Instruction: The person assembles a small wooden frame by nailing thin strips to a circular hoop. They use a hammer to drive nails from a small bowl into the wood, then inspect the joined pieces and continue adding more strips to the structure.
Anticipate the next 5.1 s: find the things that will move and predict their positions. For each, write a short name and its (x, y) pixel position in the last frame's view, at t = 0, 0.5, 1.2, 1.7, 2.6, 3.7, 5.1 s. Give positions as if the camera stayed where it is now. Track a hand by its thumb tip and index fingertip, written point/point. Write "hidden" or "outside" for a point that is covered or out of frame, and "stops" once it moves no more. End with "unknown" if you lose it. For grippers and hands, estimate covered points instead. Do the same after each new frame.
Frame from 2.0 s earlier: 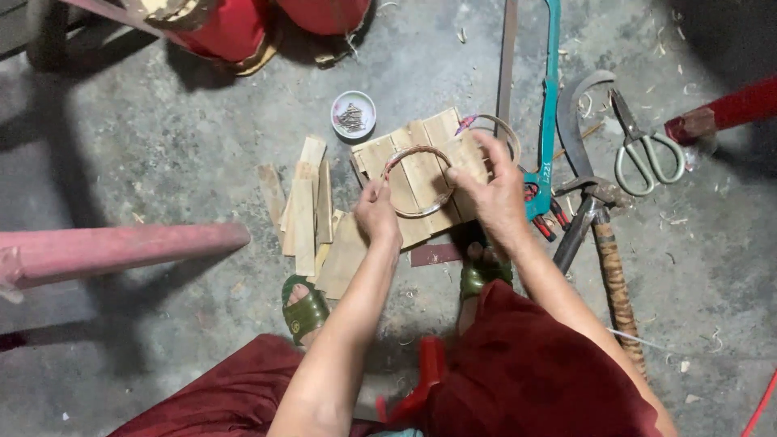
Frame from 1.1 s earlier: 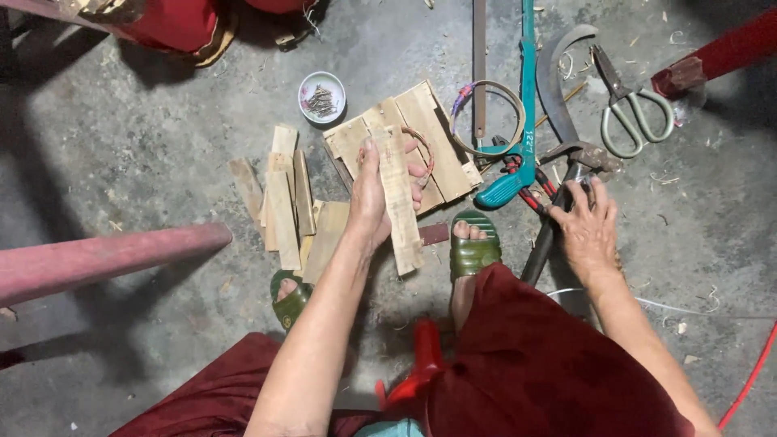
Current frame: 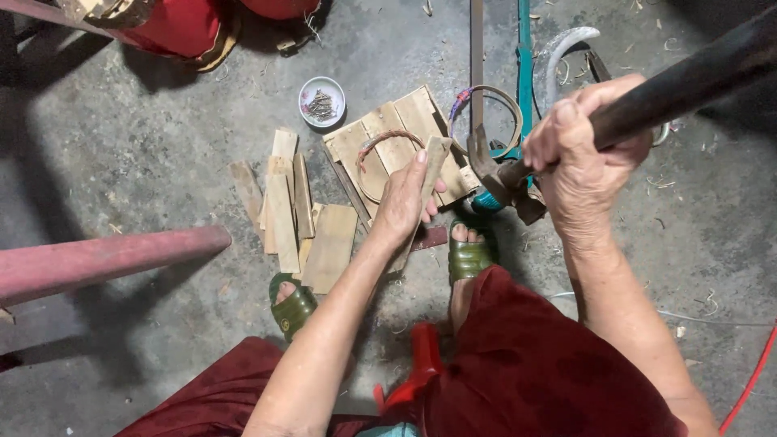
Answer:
pale wooden strip: (420, 202) (435, 198) (432, 239) (430, 234) (406, 240) (414, 217) (366, 222)
claw hammer with dark metal handle: (613, 121) (599, 121) (589, 169) (596, 155) (576, 133) (589, 120) (560, 141)
left hand: (420, 151)/(444, 190) (435, 156)/(455, 195) (438, 162)/(463, 195) (438, 171)/(461, 193) (432, 187)/(441, 211) (442, 187)/(438, 185) (379, 184)/(377, 186)
right hand: (559, 102)/(577, 112) (530, 110)/(552, 121) (526, 137)/(536, 164) (559, 123)/(563, 154) (504, 128)/(513, 151) (559, 106)/(564, 115) (377, 182)/(377, 174)

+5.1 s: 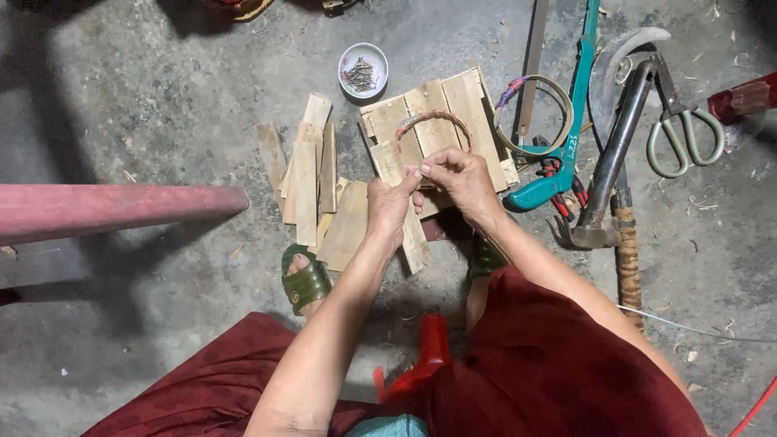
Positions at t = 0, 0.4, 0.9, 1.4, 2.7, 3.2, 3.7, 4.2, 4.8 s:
bamboo hoop with red-orange wrapping: (432, 148) (432, 148) (454, 133) (483, 125) (469, 136) (463, 150) (461, 144) stops
pale wooden strip: (401, 208) (387, 214) (380, 183) (411, 167) stops
small metal nail: (413, 169) hidden hidden hidden hidden (457, 156) (460, 154) (464, 151) hidden
left hand: (421, 170)/(418, 172) (383, 180)/(374, 179) (393, 166)/(387, 146) (444, 155)/(438, 141) (458, 144)/(454, 147) (453, 150)/(460, 149) (453, 144)/(458, 147) (449, 147)/(451, 147) (454, 148)/(459, 147)
right hand: (419, 168)/(420, 160) (482, 123)/(483, 125) (501, 123)/(510, 118) (502, 123)/(513, 122) (494, 133)/(491, 131) (465, 154)/(464, 139) (472, 151)/(466, 140) (467, 153)/(462, 152) (517, 162)/(512, 136)

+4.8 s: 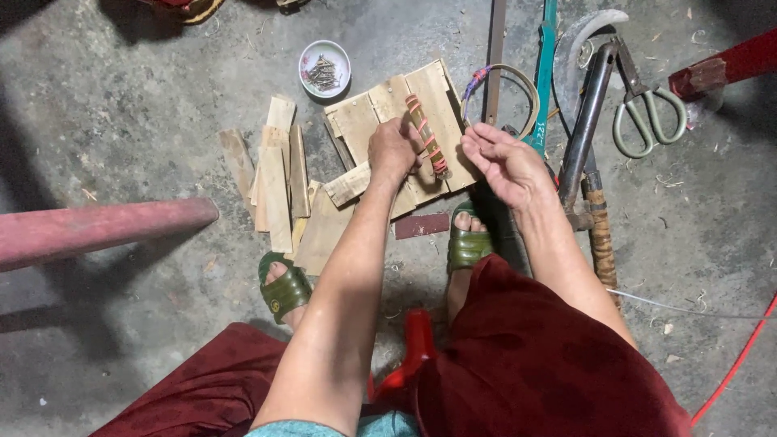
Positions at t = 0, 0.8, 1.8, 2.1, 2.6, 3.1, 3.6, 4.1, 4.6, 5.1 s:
right hand: (482, 155)/(476, 128) (450, 144)/(451, 132) (474, 161)/(470, 121) (468, 145)/(466, 126) (473, 120)/(473, 106) (499, 215)/(497, 205) (508, 247)/(508, 238) (458, 159)/(464, 153) (494, 241)/(503, 228) (586, 292)/(615, 279)

